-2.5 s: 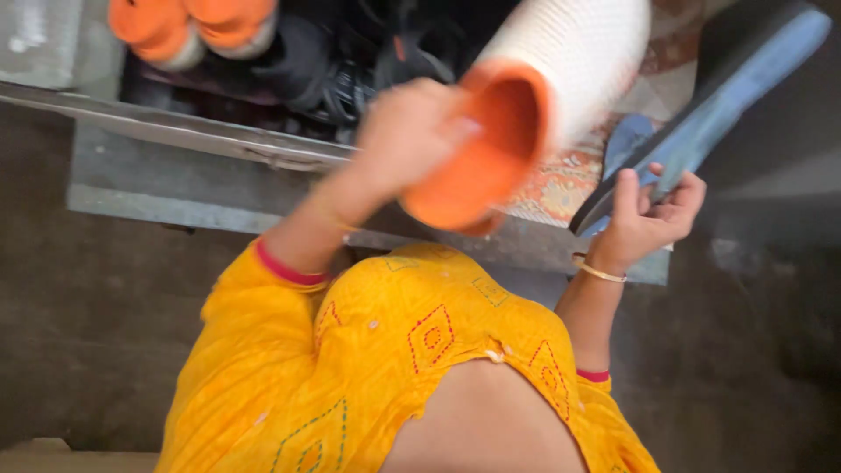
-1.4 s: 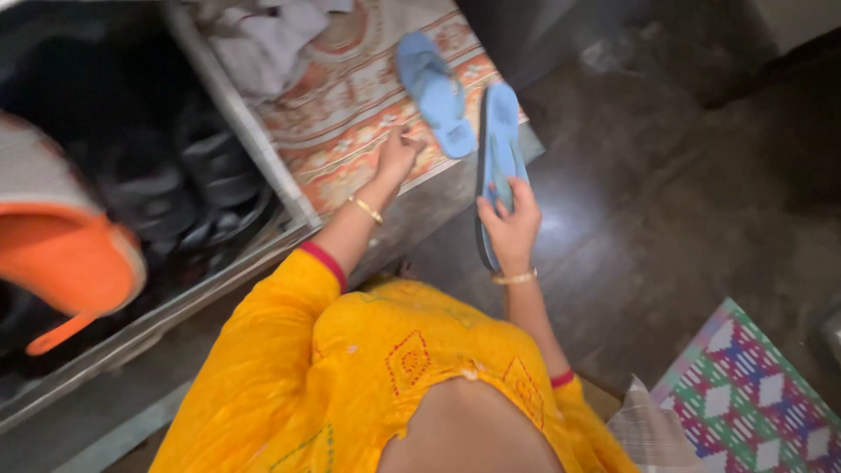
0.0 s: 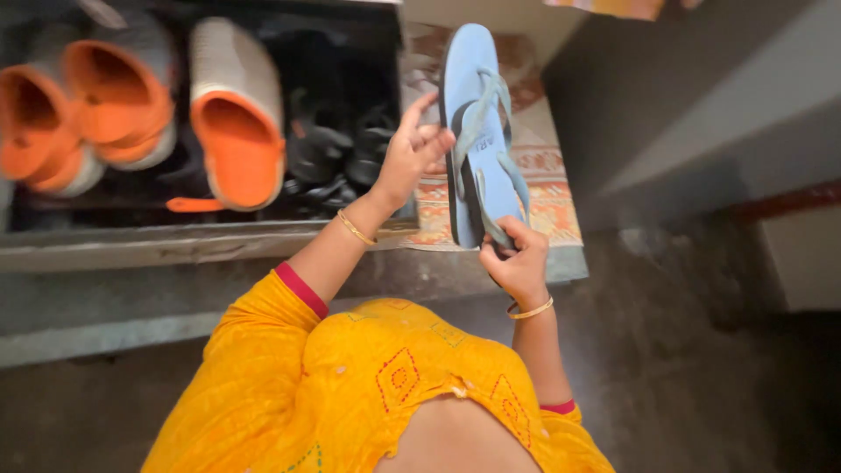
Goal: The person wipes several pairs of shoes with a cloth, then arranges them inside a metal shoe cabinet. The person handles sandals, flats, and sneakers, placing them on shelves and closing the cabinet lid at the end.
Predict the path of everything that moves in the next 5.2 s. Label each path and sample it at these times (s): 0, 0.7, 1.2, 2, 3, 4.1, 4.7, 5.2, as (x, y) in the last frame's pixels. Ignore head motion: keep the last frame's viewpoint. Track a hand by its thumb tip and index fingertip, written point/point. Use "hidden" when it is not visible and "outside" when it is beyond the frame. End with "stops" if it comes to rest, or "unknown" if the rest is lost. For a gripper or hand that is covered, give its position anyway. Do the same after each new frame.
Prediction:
light blue flip-flop: (497, 191) (342, 142) (303, 154) (301, 183) (350, 177) stops
light blue flip-flop: (470, 112) (248, 116) (248, 154) (249, 183) (267, 146) stops
white metal trunk lid: hidden hidden hidden (443, 10) outside outside outside outside
left hand: (446, 139)/(436, 102) (258, 141)/(272, 143) (296, 189)/(284, 122) (269, 182)/(282, 148) outside (327, 8)/(333, 22) (353, 101)/(347, 118) outside
right hand: (487, 243)/(489, 239) (378, 184)/(372, 176) (347, 188)/(339, 138) (335, 208)/(318, 171) (367, 58)/(359, 45) (441, 10)/outside (570, 84)/(550, 67) (566, 29)/(555, 32)

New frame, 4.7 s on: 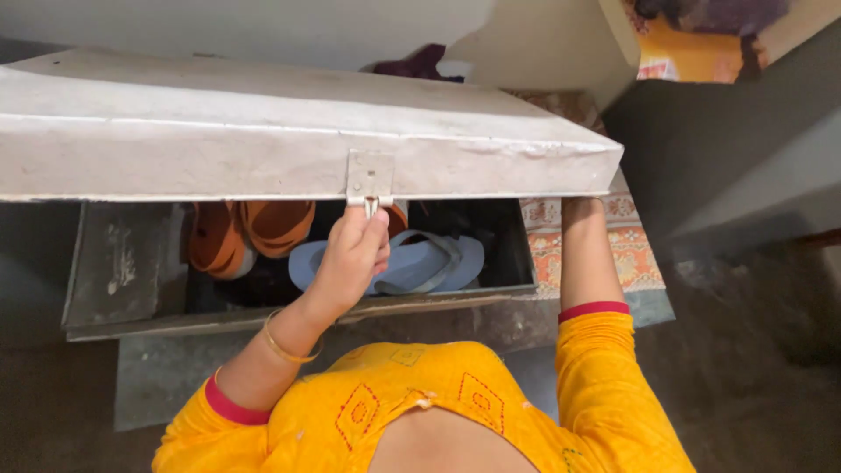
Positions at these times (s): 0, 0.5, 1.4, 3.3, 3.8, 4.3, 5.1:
white metal trunk lid: (315, 138) (336, 60) (332, 127) (419, 16) (464, 22) outside (435, 88)
left hand: (384, 216)/(381, 231) (354, 123)/(353, 147) (372, 183)/(383, 208) (262, 0)/outside (257, 22)/outside (250, 6)/outside (218, 100)/(148, 51)
right hand: (594, 127)/(569, 115) (577, 78)/(567, 85) (560, 129)/(525, 138) unknown

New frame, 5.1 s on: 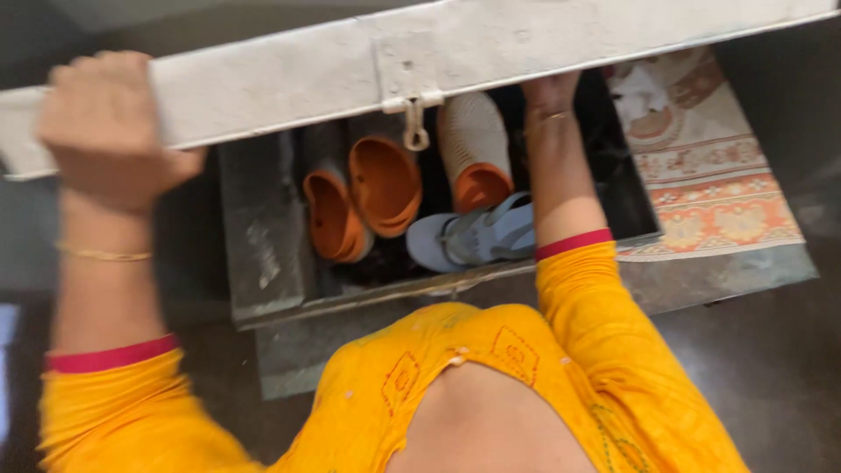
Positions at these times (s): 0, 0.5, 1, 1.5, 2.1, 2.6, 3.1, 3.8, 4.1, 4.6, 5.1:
white metal trunk lid: (401, 63) (418, 92) (424, 106) (430, 118) (399, 173) (404, 169) (381, 167) (404, 172) (369, 155) stops
off-white cloth with red stripe: (639, 89) (639, 89) (639, 89) (639, 89) (639, 89) (639, 89) (639, 89) (639, 89) (639, 89) (609, 85) (627, 93)
left hand: (207, 107)/(133, 71) (246, 123)/(178, 59) unknown
right hand: (581, 18)/outside (593, 22)/(563, 3) (584, 34)/(560, 18) (455, 212)/(453, 191) (437, 274)/(447, 299) (431, 258)/(443, 285) (443, 243)/(459, 253) (582, 170)/(600, 125) (593, 129)/(596, 112) (583, 128)/(580, 128) outside

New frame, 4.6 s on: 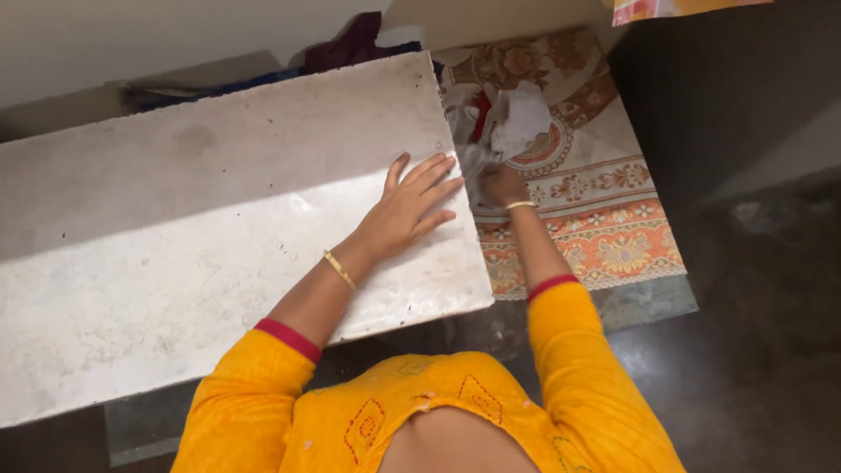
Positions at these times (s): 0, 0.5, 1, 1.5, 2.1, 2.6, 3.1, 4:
off-white cloth with red stripe: (499, 131) (475, 173) (356, 187) (175, 239) (329, 245) (311, 183) (198, 239) (390, 245)
left hand: (453, 216)/(460, 179) (335, 197)/(325, 154) (118, 290)/(34, 282) (101, 296)/(15, 283) (111, 292)/(38, 273) (117, 297)/(45, 275) (109, 293)/(32, 266) outside
right hand: (488, 167)/(487, 167) (523, 59)/(494, 59) (278, 126)/(297, 65) (85, 238)/(60, 183) (286, 225)/(280, 188) (223, 129)/(238, 78) (116, 268)/(85, 231) (403, 111)/(403, 109)

